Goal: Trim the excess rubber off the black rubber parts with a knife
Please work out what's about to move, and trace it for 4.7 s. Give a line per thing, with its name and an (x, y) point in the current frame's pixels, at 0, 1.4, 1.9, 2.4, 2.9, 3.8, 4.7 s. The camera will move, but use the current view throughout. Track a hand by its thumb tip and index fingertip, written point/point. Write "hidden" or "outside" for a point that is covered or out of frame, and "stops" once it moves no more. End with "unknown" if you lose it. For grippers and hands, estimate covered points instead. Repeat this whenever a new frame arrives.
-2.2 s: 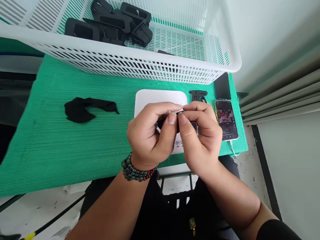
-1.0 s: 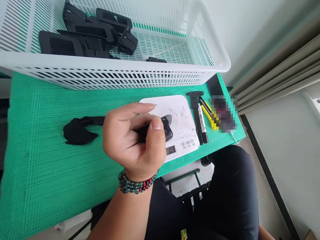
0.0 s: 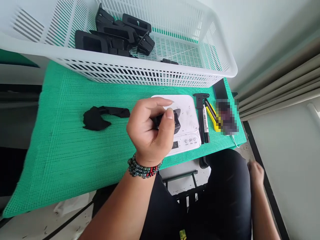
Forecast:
black rubber part: (166, 121) (199, 142) (207, 151) (202, 143) (194, 121) (190, 122) (192, 142)
left hand: (176, 112)/(177, 106) (200, 164)/(197, 132) (211, 176)/(212, 151) (203, 161)/(206, 140) (194, 133)/(191, 108) (194, 126)/(195, 109) (196, 144)/(202, 133)
right hand: (257, 148)/(253, 149) (195, 143)/(197, 139) (204, 154)/(205, 151) (199, 145)/(200, 144) (187, 125)/(192, 121) (186, 125)/(189, 121) (187, 147)/(191, 144)

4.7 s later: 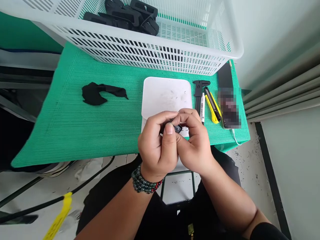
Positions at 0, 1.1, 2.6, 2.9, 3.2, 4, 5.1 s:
black rubber part: (170, 125) (176, 143) (172, 144) (172, 144) (172, 144) (172, 142) (169, 139)
left hand: (172, 126)/(181, 114) (177, 145)/(187, 134) (173, 145)/(184, 135) (172, 144)/(182, 134) (172, 144)/(183, 134) (171, 143)/(183, 135) (169, 141)/(180, 130)
right hand: (167, 130)/(171, 127) (172, 147)/(177, 144) (169, 149)/(172, 146) (169, 149)/(171, 145) (170, 149)/(172, 145) (173, 146)/(171, 145) (172, 144)/(170, 141)

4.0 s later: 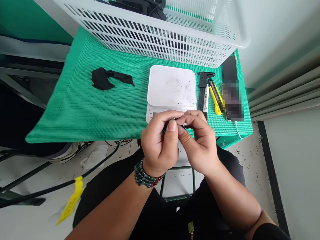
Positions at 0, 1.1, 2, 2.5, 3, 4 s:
left hand: (174, 122)/(186, 115) (172, 119)/(183, 111) stops

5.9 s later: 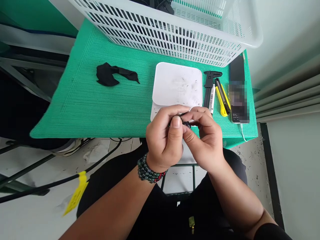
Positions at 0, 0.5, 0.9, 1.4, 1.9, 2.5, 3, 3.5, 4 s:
black rubber part: (181, 119) (181, 114) (181, 101) (184, 82) (185, 68) (190, 75) (182, 88) (182, 97) (177, 97)
left hand: (182, 118)/(196, 111) (180, 112)/(195, 104) (180, 97)/(195, 93) (181, 74)/(195, 74) (185, 60)/(197, 61) (192, 67)/(201, 70) (180, 83)/(191, 85) (181, 98)/(191, 91) (181, 100)/(191, 90)
right hand: (178, 126)/(180, 122) (185, 116)/(180, 116) (179, 110)/(182, 105) (182, 91)/(184, 88) (183, 79)/(185, 78) (187, 86)/(187, 86) (181, 98)/(180, 98) (182, 106)/(181, 105) (180, 106)/(179, 105)

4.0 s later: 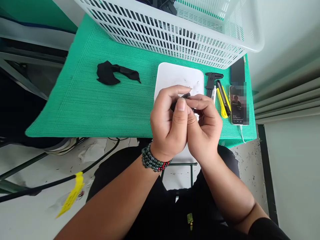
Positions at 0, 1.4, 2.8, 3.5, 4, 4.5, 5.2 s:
black rubber part: (182, 99) (192, 70) stops
left hand: (186, 102)/(196, 93) (197, 73)/(201, 50) (201, 81)/(188, 32) (198, 78)/(190, 34) (193, 76)/(191, 33) (194, 75)/(191, 33) (194, 75)/(195, 33)
right hand: (184, 108)/(183, 107) (191, 83)/(194, 78) (211, 70)/(200, 71) (209, 68)/(200, 72) (208, 67)/(201, 70) stops

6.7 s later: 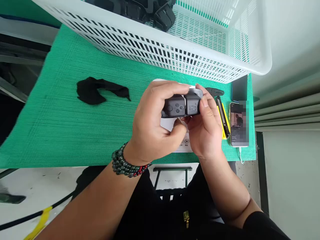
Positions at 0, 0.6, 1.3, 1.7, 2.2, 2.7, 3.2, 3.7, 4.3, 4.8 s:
black rubber part: (182, 105) (189, 115) (187, 148) (176, 164) (199, 160) (193, 163) (192, 162) (180, 141) (179, 110) (177, 106)
left hand: (177, 122)/(194, 89) (184, 130)/(193, 104) (180, 143)/(187, 124) (183, 164)/(185, 143) (202, 172)/(198, 144) (194, 165)/(191, 155) (198, 173)/(184, 154) (187, 154)/(166, 136) (177, 119)/(166, 111) (167, 123)/(158, 92)
right hand: (201, 96)/(195, 86) (211, 116)/(210, 98) (201, 167)/(205, 132) (192, 170)/(189, 174) (216, 166)/(214, 175) (218, 172)/(211, 179) (217, 181)/(213, 162) (197, 171)/(205, 151) (150, 207)/(152, 207) (138, 224)/(150, 202)

